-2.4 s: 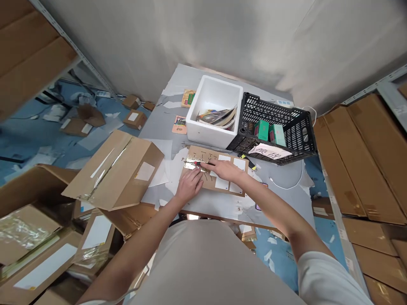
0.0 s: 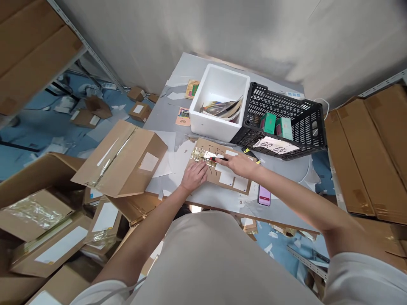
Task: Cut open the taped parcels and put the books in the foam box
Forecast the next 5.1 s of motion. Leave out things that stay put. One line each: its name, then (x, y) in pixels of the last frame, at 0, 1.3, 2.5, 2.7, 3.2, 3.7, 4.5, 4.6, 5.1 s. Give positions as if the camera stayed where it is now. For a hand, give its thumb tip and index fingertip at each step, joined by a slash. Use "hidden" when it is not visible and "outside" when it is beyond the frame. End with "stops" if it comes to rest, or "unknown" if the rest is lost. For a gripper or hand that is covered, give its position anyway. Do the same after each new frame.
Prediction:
small taped cardboard box: (220, 167) (222, 161) (221, 160) (222, 160) (221, 160) (208, 167) (212, 167) (213, 169) (208, 166)
red and black utility knife: (219, 160) (279, 181) (266, 174) (266, 190) (264, 191) (241, 163) (232, 205) (237, 204) (251, 171)
left hand: (205, 174)/(210, 166) (209, 172)/(210, 163) (217, 178)/(210, 150) (217, 177)/(210, 149) (204, 145)/(201, 137) unknown
right hand: (230, 163)/(214, 160) (280, 191)/(280, 176) (270, 184)/(264, 173) (269, 194)/(262, 181) (265, 195)/(264, 192) (241, 166)/(242, 164) (229, 211)/(229, 204) (235, 205)/(237, 198) (248, 174)/(249, 171)

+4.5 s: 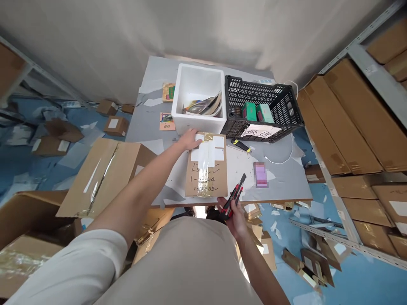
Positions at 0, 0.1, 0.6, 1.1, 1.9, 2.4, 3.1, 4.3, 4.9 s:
small taped cardboard box: (207, 165) (208, 166) (203, 165) (204, 164) (203, 167) (202, 163) (210, 173) (212, 157) (210, 154)
red and black utility knife: (234, 196) (238, 193) (244, 159) (246, 176) (252, 188) (246, 181) (248, 167) (247, 151) (198, 153)
left hand: (201, 141)/(198, 132) (194, 144)/(189, 136) (180, 176)/(170, 165) (204, 184)/(196, 160) (204, 185)/(195, 162) (186, 182)/(169, 165) (180, 168)/(180, 164) (192, 167)/(184, 157) (191, 168)/(194, 160)
right hand: (233, 201)/(231, 195) (237, 194)/(237, 188) (242, 163)/(242, 160) (247, 178)/(247, 167) (250, 185)/(243, 175) (247, 183)/(244, 181) (246, 170)/(245, 168) (242, 155)/(245, 155) (205, 156)/(193, 151)

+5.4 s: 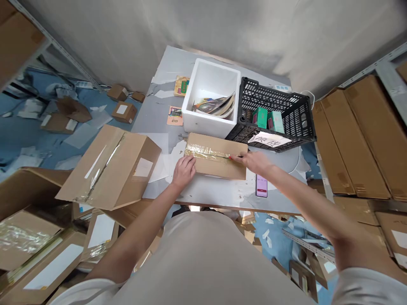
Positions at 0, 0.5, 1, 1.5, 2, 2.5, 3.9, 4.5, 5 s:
small taped cardboard box: (216, 157) (217, 157) (218, 157) (217, 156) (217, 156) (217, 158) (216, 157) (214, 168) (216, 168)
red and black utility knife: (237, 158) (267, 168) (262, 172) (260, 174) (259, 170) (262, 175) (249, 180) (239, 167) (244, 195)
left hand: (193, 166)/(198, 159) (204, 169)/(199, 157) (218, 178)/(211, 157) (218, 177)/(211, 156) (218, 176)/(210, 156) (220, 178)/(211, 157) (190, 147)/(192, 133) (188, 190)/(185, 186) (199, 168)/(197, 157)
right hand: (248, 159)/(233, 156) (274, 176)/(270, 165) (263, 175)/(262, 165) (262, 175)/(260, 166) (261, 175)/(258, 165) (259, 176)/(254, 165) (244, 179)/(246, 180) (235, 163)/(237, 162) (241, 195)/(240, 194)

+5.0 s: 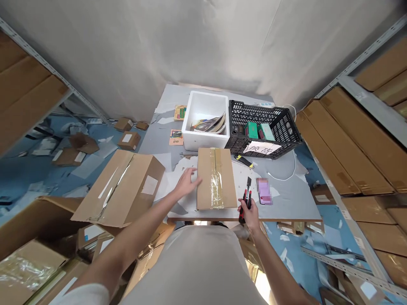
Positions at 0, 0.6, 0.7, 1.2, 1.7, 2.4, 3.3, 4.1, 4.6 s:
small taped cardboard box: (216, 178) (217, 182) (212, 181) (205, 177) stops
red and black utility knife: (245, 201) (248, 200) (247, 190) (248, 184) (251, 188) (255, 196) (248, 185) (241, 198) (241, 198)
left hand: (201, 179)/(197, 170) (199, 171)/(188, 163) (192, 179)/(181, 174) (202, 194)/(198, 175) (209, 199)/(199, 175) (210, 197)/(197, 173) (204, 197)/(201, 183) (204, 197)/(201, 185) (204, 200)/(201, 187)
right hand: (242, 201)/(242, 201) (246, 198)/(247, 194) (245, 188)/(245, 185) (244, 186)/(244, 178) (246, 191)/(245, 180) (249, 202)/(240, 193) (245, 189)/(248, 177) (219, 177)/(218, 166) (225, 155)/(222, 153)

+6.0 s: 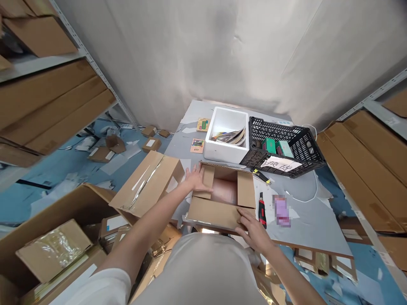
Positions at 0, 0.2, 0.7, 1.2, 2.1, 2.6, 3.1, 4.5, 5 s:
small taped cardboard box: (221, 195) (221, 195) (220, 201) (220, 197) (221, 183) (218, 177) (221, 179) (264, 199) (264, 199)
orange paperback book: (224, 191) (224, 191) (224, 191) (224, 191) (224, 191) (220, 198) (224, 197) (220, 195) (258, 242)
left hand: (211, 191)/(205, 168) (213, 196)/(206, 168) (191, 181)/(203, 166) (197, 182)/(204, 169) (194, 192)/(205, 163) (196, 190)/(205, 162) (197, 189)/(206, 164) unknown
right hand: (238, 227)/(238, 226) (238, 214)/(233, 210) (235, 214)/(232, 209) (235, 216)/(233, 212) (265, 204)/(259, 194) (204, 185)/(203, 181) (213, 180)/(213, 176) (247, 223)/(246, 202) (280, 225)/(268, 222)

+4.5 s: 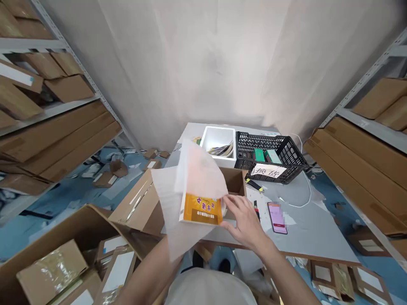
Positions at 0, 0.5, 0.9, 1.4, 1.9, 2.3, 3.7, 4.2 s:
orange paperback book: (202, 197) (225, 225) (236, 206) (285, 182) (234, 192) (220, 198) (211, 198) (211, 197)
right hand: (225, 218)/(224, 199) (238, 208)/(228, 205) (261, 191)/(255, 191) (307, 187)/(309, 182) (262, 189)/(261, 184) (259, 169)/(245, 168) (233, 168)/(232, 152) (225, 171)/(228, 171)

